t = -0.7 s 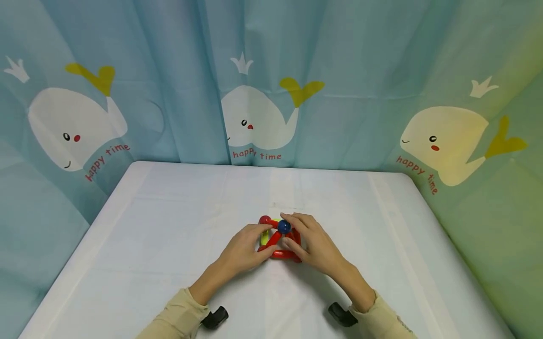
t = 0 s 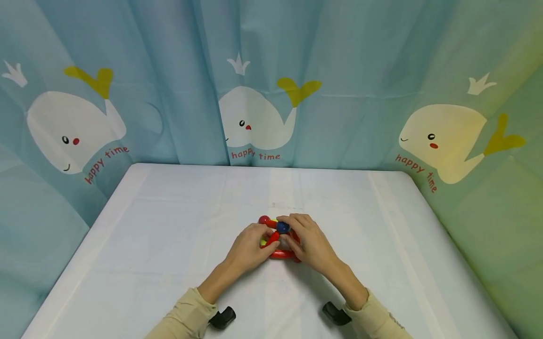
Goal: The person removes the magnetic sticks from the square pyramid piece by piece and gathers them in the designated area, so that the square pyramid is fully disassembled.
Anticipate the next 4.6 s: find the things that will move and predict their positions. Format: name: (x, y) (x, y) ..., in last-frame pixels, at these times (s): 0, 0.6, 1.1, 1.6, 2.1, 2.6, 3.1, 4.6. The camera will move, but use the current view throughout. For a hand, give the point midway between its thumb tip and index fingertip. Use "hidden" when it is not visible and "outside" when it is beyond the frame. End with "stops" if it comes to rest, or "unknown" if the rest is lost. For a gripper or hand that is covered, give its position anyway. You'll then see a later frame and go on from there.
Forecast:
blue magnetic ball: (283, 227) (282, 228) (282, 229) (290, 224) (290, 227) (290, 227) (295, 227) (317, 220)
right hand: (289, 230) (290, 231) (289, 231) (298, 226) (298, 229) (298, 229) (303, 229) (326, 220)

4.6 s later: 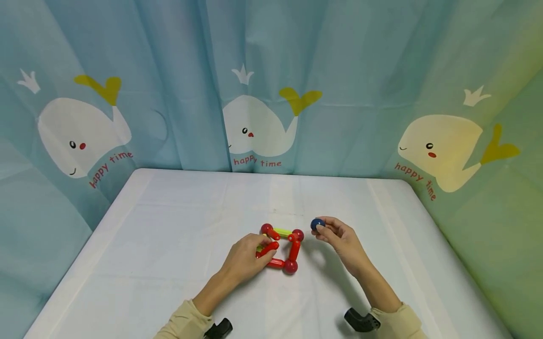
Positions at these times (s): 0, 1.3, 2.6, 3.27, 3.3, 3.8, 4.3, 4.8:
blue magnetic ball: (317, 225) (332, 209) stops
right hand: (327, 225) (342, 210) (345, 213) (325, 234) (324, 235) (314, 248) (306, 256) (284, 265)

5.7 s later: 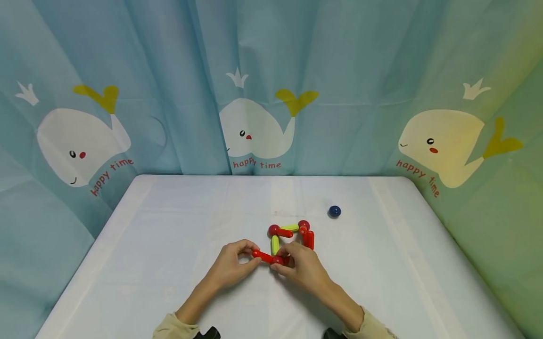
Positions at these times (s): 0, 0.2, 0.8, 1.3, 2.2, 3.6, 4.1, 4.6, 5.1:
red magnetic stick: (263, 256) (264, 256) (263, 258) (231, 223) (210, 209) stops
left hand: (270, 257) (271, 257) (270, 260) (240, 226) (218, 210) (236, 216) (278, 235) (297, 237) (295, 236)

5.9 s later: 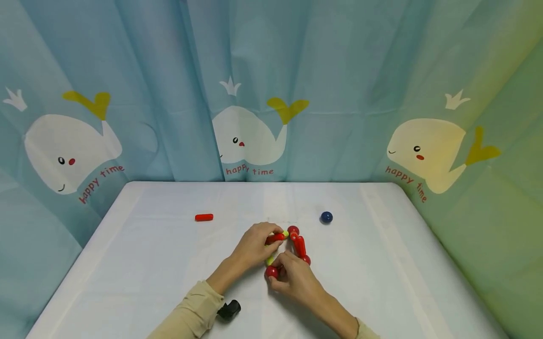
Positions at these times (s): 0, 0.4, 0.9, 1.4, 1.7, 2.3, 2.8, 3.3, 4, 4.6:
red magnetic stick: (276, 238) (259, 233) (249, 251) (254, 256) (253, 253) (253, 250) (252, 252) (249, 252) (234, 252) (206, 232)
left hand: (292, 238) (273, 233) (262, 252) (267, 258) (265, 254) (264, 252) (262, 254) (259, 255) (245, 254) (216, 235)
right hand: (283, 275) (285, 276) (286, 277) (279, 258) (277, 254) stops

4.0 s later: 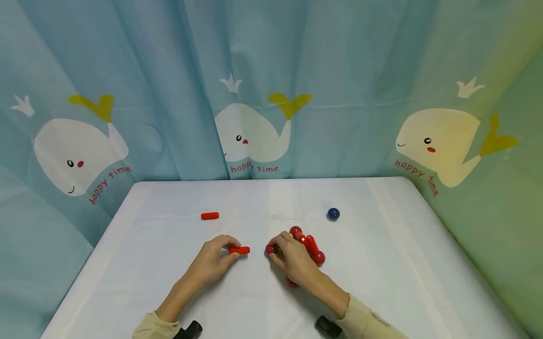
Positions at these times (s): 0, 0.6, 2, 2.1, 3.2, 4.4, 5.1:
red magnetic stick: (239, 250) (211, 231) (208, 225) stops
red magnetic stick: (300, 237) (300, 237) (300, 237) (300, 237) (274, 246) (253, 243) (252, 251)
red and yellow magnetic square frame: (294, 255) (294, 256) (294, 256) (294, 257) (286, 263) (290, 256) (293, 252)
left hand: (250, 252) (222, 233) (214, 227) (214, 227) (287, 245) (271, 245) (264, 252)
right hand: (281, 252) (281, 252) (280, 253) (280, 255) (284, 283) (300, 281) (306, 277)

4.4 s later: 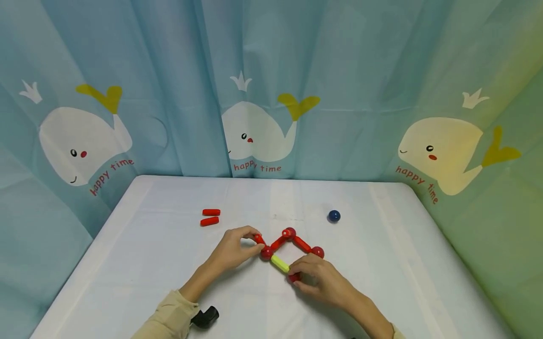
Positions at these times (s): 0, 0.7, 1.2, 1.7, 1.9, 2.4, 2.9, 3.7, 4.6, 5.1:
red magnetic stick: (259, 240) (256, 249) (257, 250) (262, 251) (261, 252) (261, 253) (229, 241) (209, 230) stops
red magnetic stick: (287, 234) (287, 234) (287, 234) (287, 234) (287, 234) (287, 234) (287, 234) (287, 234) (287, 234) (279, 249)
red and yellow magnetic square frame: (292, 255) (295, 252) (296, 252) (300, 251) (300, 251) (300, 251) (304, 249) (304, 249) (294, 253) (290, 260)
left hand: (273, 244) (265, 251) (267, 253) (273, 254) (273, 256) (271, 257) (241, 244) (218, 234) (246, 239) (288, 251)
right hand: (302, 281) (307, 277) (300, 270) (287, 257) (286, 256) (286, 256) (290, 255) (290, 255) (285, 268) (285, 283)

